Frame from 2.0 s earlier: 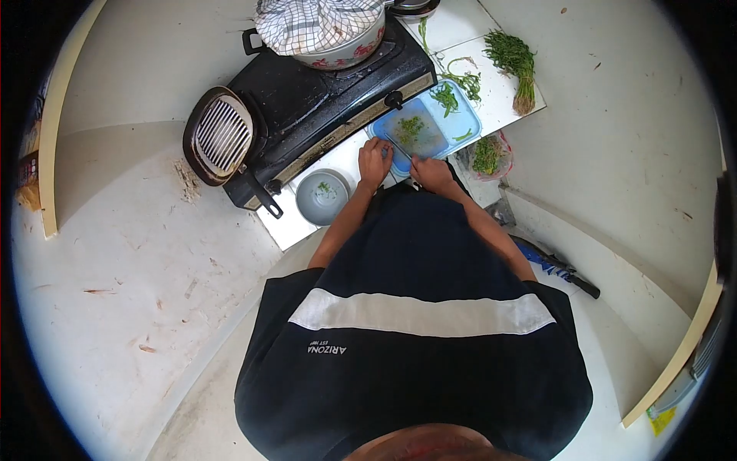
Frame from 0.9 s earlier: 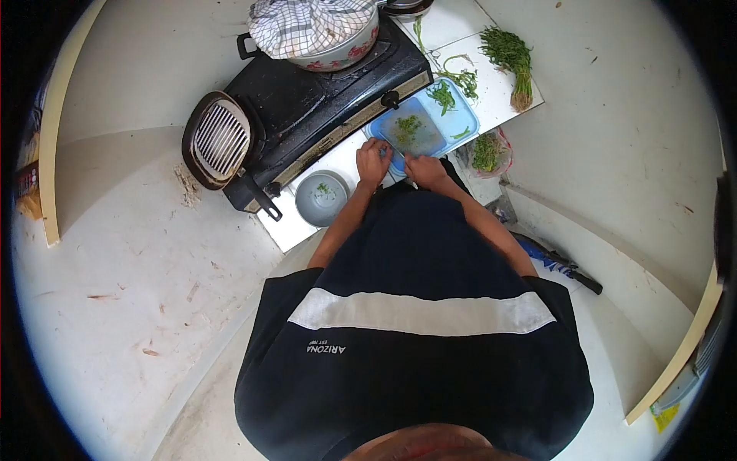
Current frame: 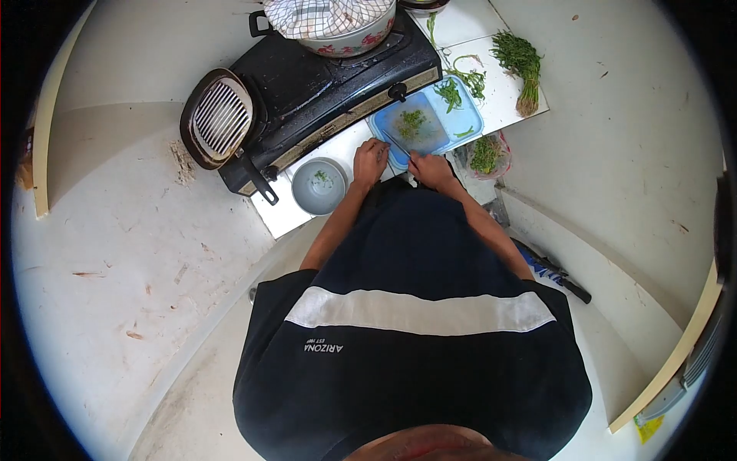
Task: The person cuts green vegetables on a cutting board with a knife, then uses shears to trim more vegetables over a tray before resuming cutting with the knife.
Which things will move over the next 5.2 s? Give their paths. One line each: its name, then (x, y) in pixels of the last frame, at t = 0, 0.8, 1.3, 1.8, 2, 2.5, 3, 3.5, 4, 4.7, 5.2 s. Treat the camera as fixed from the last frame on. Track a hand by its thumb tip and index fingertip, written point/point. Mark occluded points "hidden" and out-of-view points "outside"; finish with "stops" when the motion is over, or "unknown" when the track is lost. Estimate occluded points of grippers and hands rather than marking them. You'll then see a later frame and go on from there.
small kitchen knife with red handle: (403, 149) (424, 136) (424, 145) (473, 148) (485, 156) (495, 161) (482, 157) (445, 157) (424, 151) stops
short green vegetable stem: (465, 134) (465, 134) (465, 134) (465, 134) (465, 134) (468, 126) (462, 129) (407, 141) (395, 135) stops
left hand: (387, 150)/(388, 146) (412, 161)/(421, 135) (393, 146)/(400, 117) (450, 130)/(450, 122) (470, 136)/(466, 129) (467, 135)/(470, 130) (459, 132)/(463, 128) (404, 144)/(403, 139) (396, 139)/(396, 135) stops
right hand: (408, 164)/(416, 159) (431, 149)/(443, 145) (434, 161)/(445, 159) (471, 165)/(474, 175) (482, 172)/(484, 183) (492, 178)/(494, 187) (479, 176)/(485, 184) (449, 175)/(457, 178) (430, 168)/(439, 169) stops

